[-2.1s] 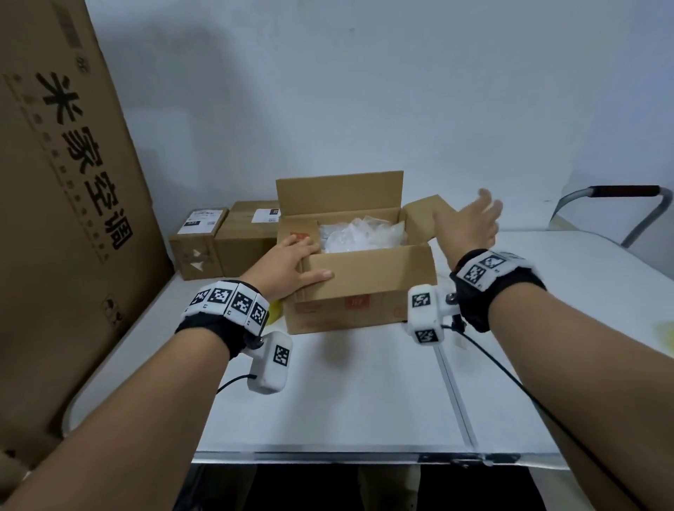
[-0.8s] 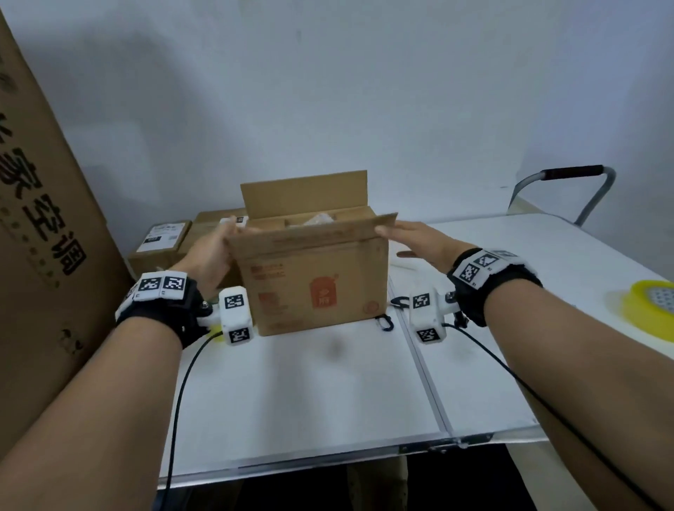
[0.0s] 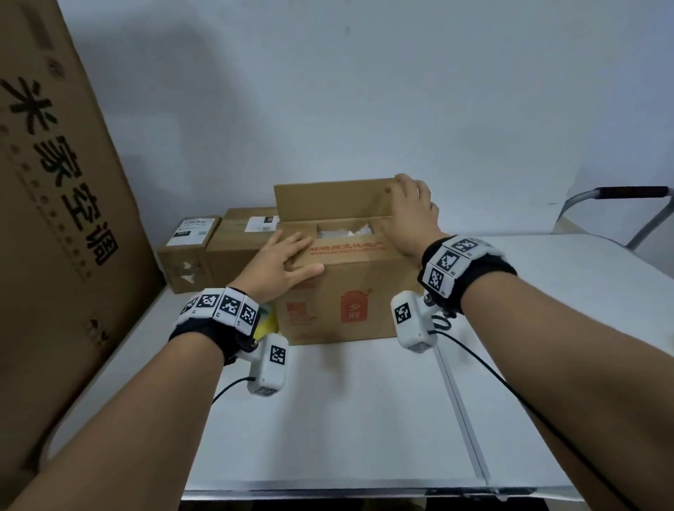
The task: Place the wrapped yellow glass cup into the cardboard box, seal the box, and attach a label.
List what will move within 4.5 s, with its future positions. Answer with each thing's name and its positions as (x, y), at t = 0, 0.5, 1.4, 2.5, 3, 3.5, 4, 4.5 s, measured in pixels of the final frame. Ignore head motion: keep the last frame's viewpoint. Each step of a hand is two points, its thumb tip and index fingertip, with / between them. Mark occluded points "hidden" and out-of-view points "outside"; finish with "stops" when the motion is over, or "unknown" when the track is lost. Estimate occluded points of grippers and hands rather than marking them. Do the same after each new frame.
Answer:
yellow tape roll with green core: (264, 321) (264, 321) (264, 321) (236, 214) (319, 200) (328, 205) (335, 204) (346, 209)
left hand: (321, 266)/(312, 234) (320, 265)/(312, 235) (305, 243)/(305, 229) (256, 243)/(256, 234) (322, 230)/(332, 212) (328, 240)/(328, 234) (333, 234)/(329, 231) (332, 281)/(310, 230)
right hand: (389, 220)/(388, 188) (361, 222)/(360, 217) (329, 236)/(332, 224) (321, 234)/(320, 214) (362, 176)/(350, 167) (351, 200)/(352, 199) (351, 216)/(351, 192) (362, 207)/(368, 196)

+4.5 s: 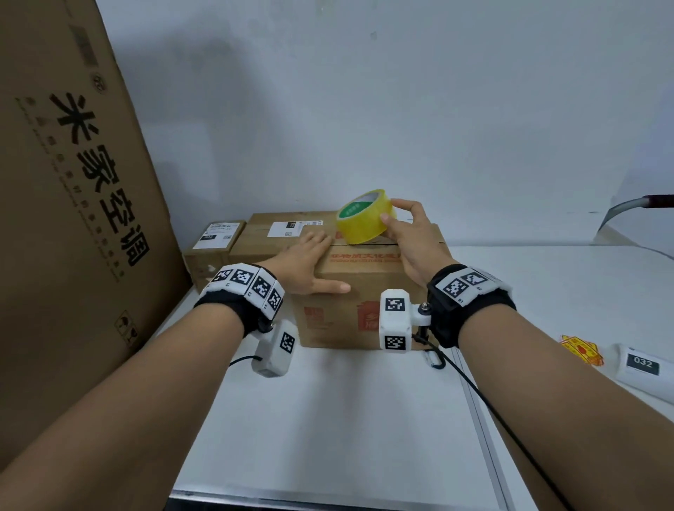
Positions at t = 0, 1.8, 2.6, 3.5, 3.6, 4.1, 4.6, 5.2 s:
yellow tape roll with green core: (364, 217) hidden (348, 213) (357, 228) stops
left hand: (350, 290)/(330, 237) (332, 289)/(331, 243) (329, 290)/(328, 244) (351, 186)/(342, 203) (350, 188)/(343, 206) (346, 185)/(354, 188) (347, 183)/(357, 186) (350, 187)/(358, 191)
right hand: (383, 215)/(389, 203) (387, 233)/(387, 230) (353, 184)/(362, 185) (355, 205)/(352, 234) (357, 208)/(351, 232) (352, 214)/(347, 230) (349, 214)/(345, 230) (346, 216)/(348, 213)

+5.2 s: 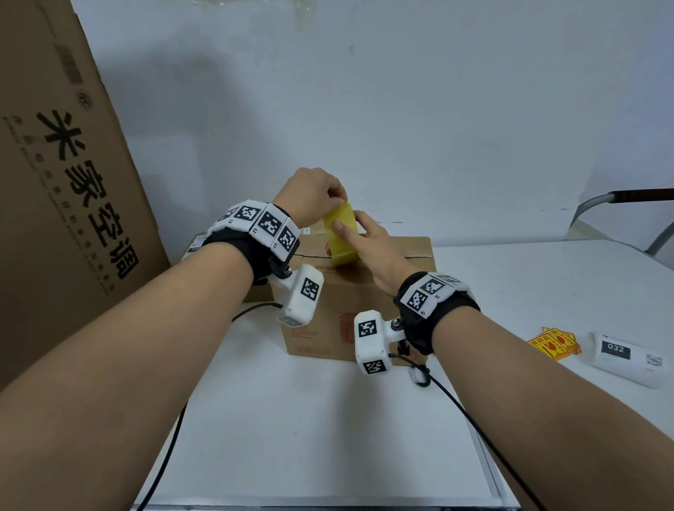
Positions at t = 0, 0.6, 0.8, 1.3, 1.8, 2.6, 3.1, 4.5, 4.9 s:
left hand: (336, 194)/(343, 197) (330, 212)/(341, 186) (325, 212)/(340, 187) (325, 213)/(340, 192) (320, 212)/(333, 193) (346, 207)/(353, 199) (339, 208)/(345, 208) (355, 207)/(355, 210) (355, 210)/(360, 199)
right hand: (333, 221)/(334, 218) (343, 234)/(335, 222) (359, 217)/(341, 227) (366, 229)/(356, 233) (361, 208)/(346, 218) (354, 228)/(343, 221) (348, 225)/(338, 221) (351, 221)/(343, 217) (354, 221)/(344, 218)

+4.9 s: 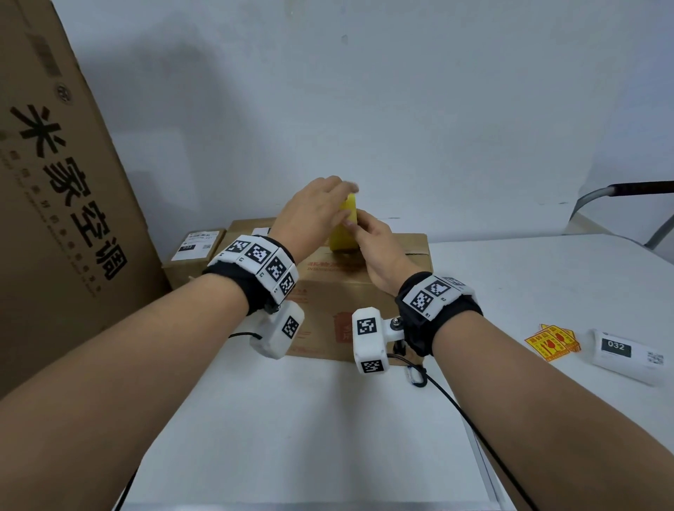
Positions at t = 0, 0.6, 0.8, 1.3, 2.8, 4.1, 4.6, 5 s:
yellow tape roll with green core: (343, 225) (340, 231) (339, 232) (341, 231) (327, 226) (331, 230) (320, 231) (328, 237)
left hand: (348, 207)/(353, 196) (345, 198)/(342, 200) (344, 196)/(339, 199) (345, 212)/(336, 206) (301, 249)/(304, 244) (299, 196)/(294, 210) (297, 219)/(308, 226) (291, 234)/(306, 237)
right hand: (347, 218)/(337, 215) (341, 220)/(332, 215) (341, 220)/(332, 214) (344, 217)/(346, 201) (296, 192)/(296, 201) (306, 191)/(298, 194) (300, 187)/(320, 206) (295, 197)/(320, 215)

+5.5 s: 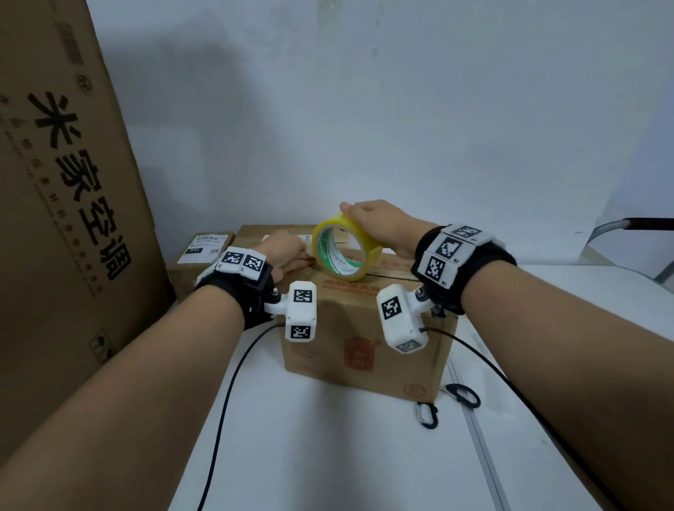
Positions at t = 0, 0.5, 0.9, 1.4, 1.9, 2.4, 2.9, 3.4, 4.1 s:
yellow tape roll with green core: (345, 249) (360, 252) (338, 250) (307, 252) (295, 253) (296, 252) (302, 255) (304, 254) (338, 238)
left hand: (307, 251)/(317, 250) (301, 240)/(305, 243) (292, 244)/(287, 248) (283, 250)/(281, 255) (261, 251)/(260, 255) (276, 263)/(276, 271) (294, 288)/(299, 301) (297, 259)/(312, 284) (324, 255)/(316, 270)
right hand: (342, 204)/(350, 229) (342, 210)/(356, 226) (323, 225)/(337, 233) (315, 219)/(328, 235) (297, 230)/(311, 234) (301, 228)/(313, 239) (305, 226)/(317, 238) (307, 225)/(318, 238) (349, 239)/(359, 234)

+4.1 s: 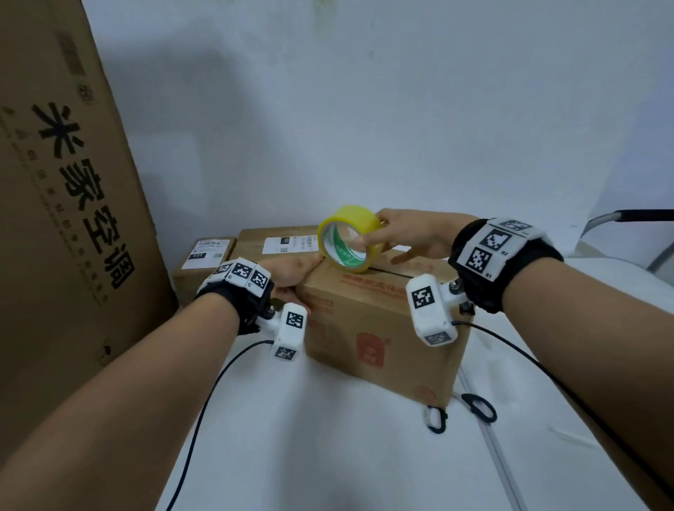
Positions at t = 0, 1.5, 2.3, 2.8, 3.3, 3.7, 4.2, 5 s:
cardboard box with red print: (379, 325) (441, 327) (448, 332) (446, 328) (445, 326) (445, 322) (456, 327) (451, 313)
yellow tape roll with green core: (350, 238) (468, 237) (468, 237) (468, 237) (468, 237) (477, 226) (476, 231) (462, 228)
left hand: (328, 256)/(321, 271) (418, 263)/(405, 241) (446, 267)/(420, 246) (463, 276)/(420, 249) (467, 271)/(426, 249) (461, 272)/(429, 241) (493, 340)/(489, 279) (469, 312)/(476, 296)
right hand: (355, 239)/(363, 233) (485, 276)/(500, 280) (468, 288)/(453, 277) (461, 288)/(447, 277) (470, 249)/(465, 224) (460, 220)/(439, 220) (461, 218)/(439, 218) (452, 212)/(447, 221)

